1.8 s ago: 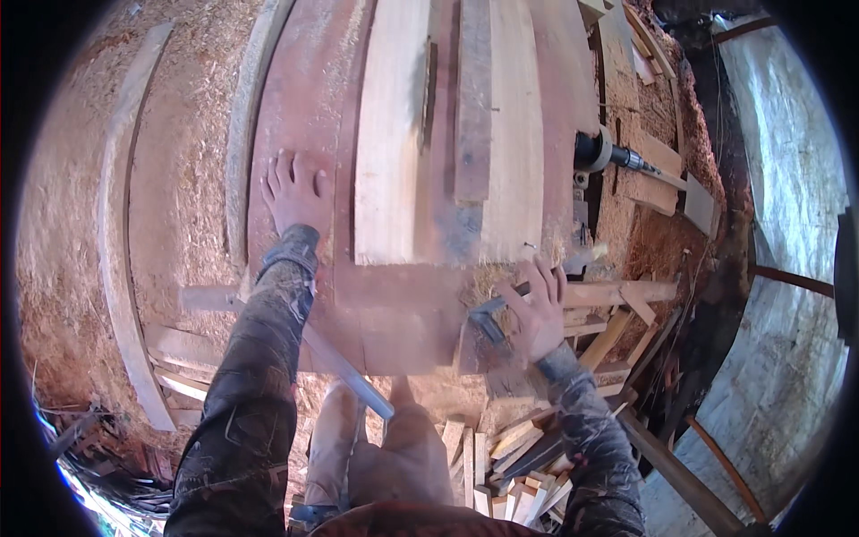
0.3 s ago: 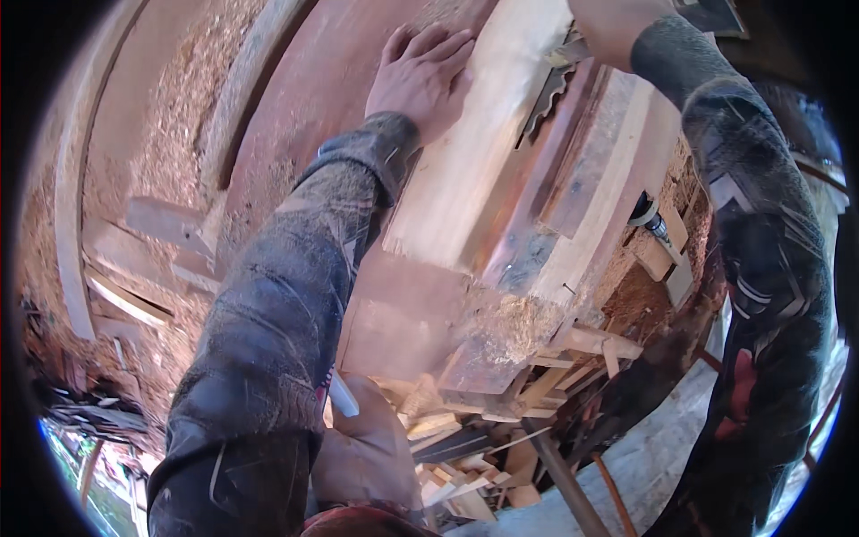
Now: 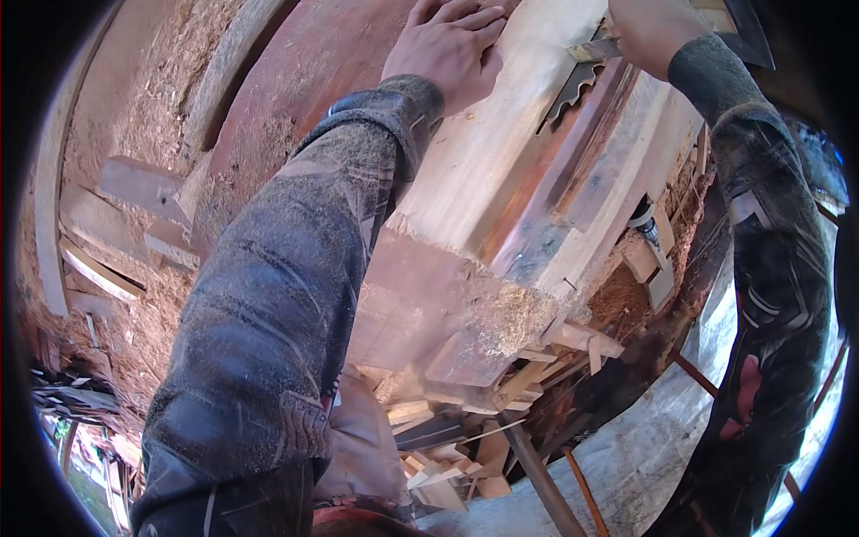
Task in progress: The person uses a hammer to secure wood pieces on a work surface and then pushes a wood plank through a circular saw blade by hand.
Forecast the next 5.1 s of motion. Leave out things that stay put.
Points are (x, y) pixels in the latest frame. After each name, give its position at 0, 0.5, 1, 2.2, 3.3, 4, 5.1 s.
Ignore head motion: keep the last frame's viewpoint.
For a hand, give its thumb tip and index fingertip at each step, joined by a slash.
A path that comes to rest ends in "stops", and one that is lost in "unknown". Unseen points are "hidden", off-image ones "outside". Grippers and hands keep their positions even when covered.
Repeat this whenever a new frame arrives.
metal try square: (732, 38) (740, 52) (742, 52) (492, 358) (459, 336) stops
pale wooden plank: (499, 121) (496, 121) (489, 121) (502, 81) (500, 56) (498, 60) (498, 51)
left hand: (494, 49)/(503, 17) (496, 48)/(505, 20) (490, 49)/(502, 17) (481, 50)/(488, 19) (471, 45)/(480, 20) (476, 52)/(478, 24) (474, 58)/(478, 19)
right hand: (612, 49)/(643, 39) (623, 48)/(648, 43) (620, 47)/(642, 42) (426, 341)/(437, 321) (515, 288)/(557, 278) (518, 288)/(556, 278) (627, 247)/(648, 235)

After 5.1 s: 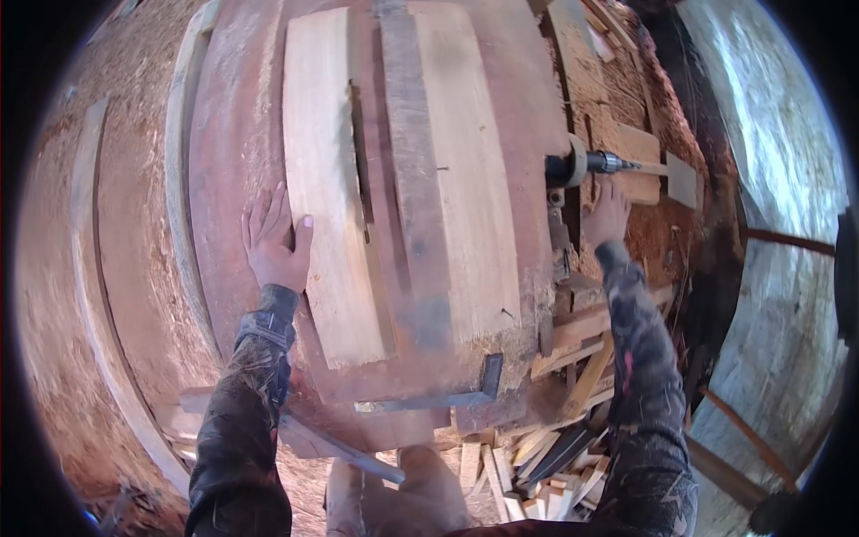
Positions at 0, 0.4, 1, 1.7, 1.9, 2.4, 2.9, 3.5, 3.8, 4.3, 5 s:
claw hammer: (336, 448) (336, 448) (336, 448) (336, 448) (336, 448) (336, 448) (336, 448) (325, 447) (412, 477) (516, 398) (559, 511)
right hand: (591, 208)/(602, 181) (591, 180)/(586, 163) (571, 174)/(583, 151) (591, 173)/(594, 152) (597, 200)/(601, 180) (395, 435)/(396, 416) (390, 418)/(402, 407) (321, 447)/(326, 431) (389, 495)/(407, 484) (491, 404)/(498, 403) (504, 448)/(505, 442)

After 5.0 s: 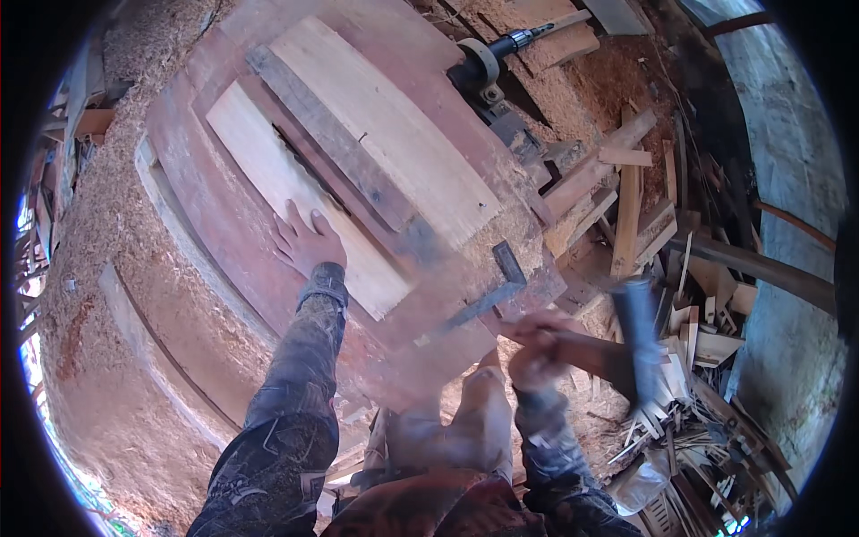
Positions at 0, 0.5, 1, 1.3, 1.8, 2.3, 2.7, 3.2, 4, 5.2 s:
claw hammer: (597, 353) (513, 262) (505, 242) (507, 248) (428, 356) (423, 335) (423, 335) (423, 335) (423, 335) (493, 199)
pale wooden plank: (295, 195) (301, 194) (296, 194) (300, 194) (294, 196) (299, 196) (305, 204) (307, 203) (309, 209) (301, 189)
right hand: (527, 314)/(531, 309) (509, 285)/(514, 284) (503, 270)/(508, 267) (506, 270)/(515, 272) (447, 359)/(443, 341) (511, 69)/(498, 44) (496, 67)/(484, 55) (491, 58)/(483, 38) (499, 60)/(484, 39) (526, 222)/(526, 224)

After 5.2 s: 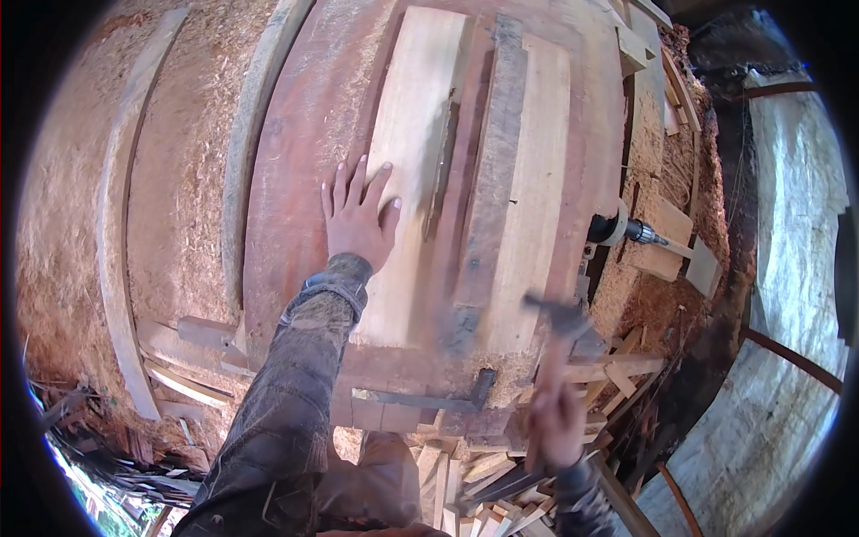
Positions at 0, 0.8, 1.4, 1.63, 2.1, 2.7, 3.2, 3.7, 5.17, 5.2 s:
claw hammer: (553, 362) (596, 188) (600, 187) (603, 169) (545, 161) stops
pale wooden plank: (409, 168) (408, 168) (406, 167) (404, 166) (406, 164) (393, 186) (395, 191) (392, 191) (404, 179) (407, 177)
right hand: (544, 387)/(540, 385) (607, 176)/(592, 183) (609, 172)/(594, 180) (597, 168)/(584, 175) (624, 208)/(633, 195) (616, 228)/(616, 215) (614, 225)/(626, 208) (610, 232)/(612, 214) (615, 233)/(619, 214) (618, 232)/(620, 215)

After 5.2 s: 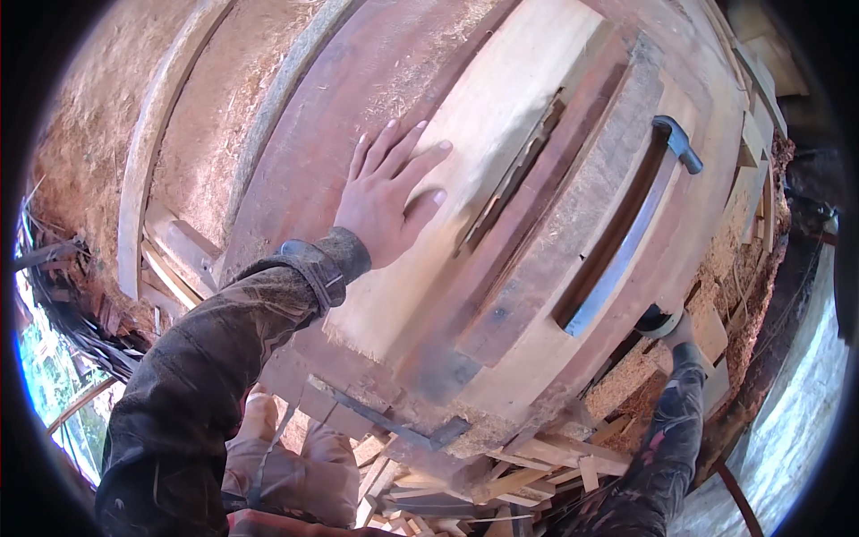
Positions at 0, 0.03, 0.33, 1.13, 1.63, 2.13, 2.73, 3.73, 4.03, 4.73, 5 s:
pale wooden plank: (459, 168) (464, 167) (451, 181) (464, 153) (460, 151) (446, 142) (443, 160) stops
long wooden beam: hidden hidden hidden (527, 475) (527, 475) (527, 475) (527, 475) (546, 458) (538, 467) (530, 496) (530, 496)
left hand: (429, 192)/(439, 147) (434, 192)/(444, 147) (426, 185)/(434, 142) (434, 190)/(442, 145) (434, 189)/(444, 143) (441, 151)/(446, 112) (361, 261)/(375, 235) (515, 462)/(548, 450) (533, 475)/(550, 460) (526, 459)/(528, 449) (529, 440)/(534, 437)
right hand: (650, 318)/(661, 301) (653, 319)/(662, 301) (647, 309)/(658, 294) (642, 355)/(661, 329) (445, 467)/(475, 462) (298, 451)/(308, 448) (240, 438)/(238, 434) (304, 481)/(301, 476) (320, 487)/(317, 479) (319, 487)/(316, 482) (322, 493)/(319, 489)

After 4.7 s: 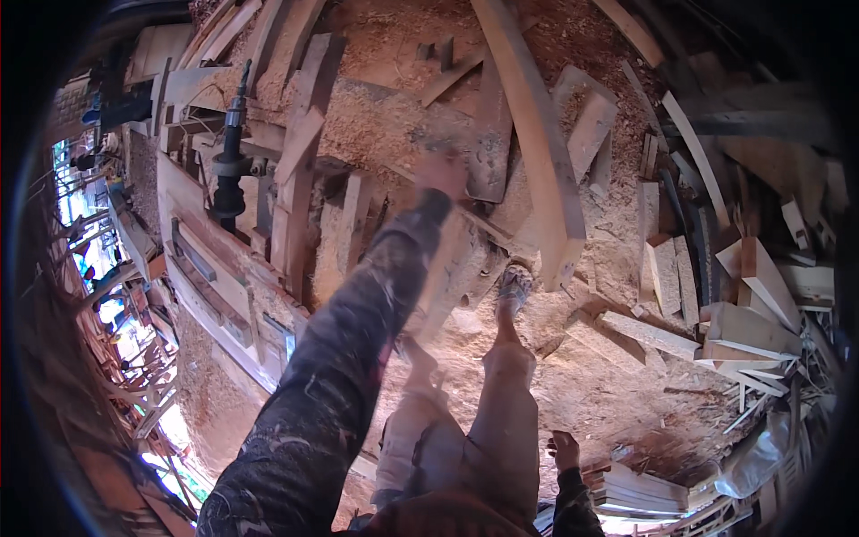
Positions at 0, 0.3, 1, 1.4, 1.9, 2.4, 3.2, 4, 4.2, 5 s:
claw hammer: (192, 252) (192, 252) (192, 252) (192, 252) (192, 252) (189, 242) (149, 263) (172, 233) (200, 232) (270, 249)
small nail: hidden hidden hidden hidden (199, 338) (175, 266) (175, 262) (178, 265) (176, 264) (171, 266)
left hand: (463, 158)/(456, 154) (457, 149)/(457, 140) (399, 260)/(398, 249) (324, 379)/(326, 373) (202, 335)/(205, 330) (175, 264)/(177, 262) (177, 263)/(178, 261) (178, 264)/(179, 263) (177, 266)/(177, 263) (193, 285)/(187, 281)
right hand: (554, 432)/(551, 430) (566, 434)/(563, 432) (562, 400)/(564, 394) (398, 334)/(404, 325) (204, 262)/(202, 246) (200, 249)/(200, 234) (156, 275)/(155, 268) (172, 259)/(179, 254) (196, 262)/(205, 260) (225, 166)/(216, 156)

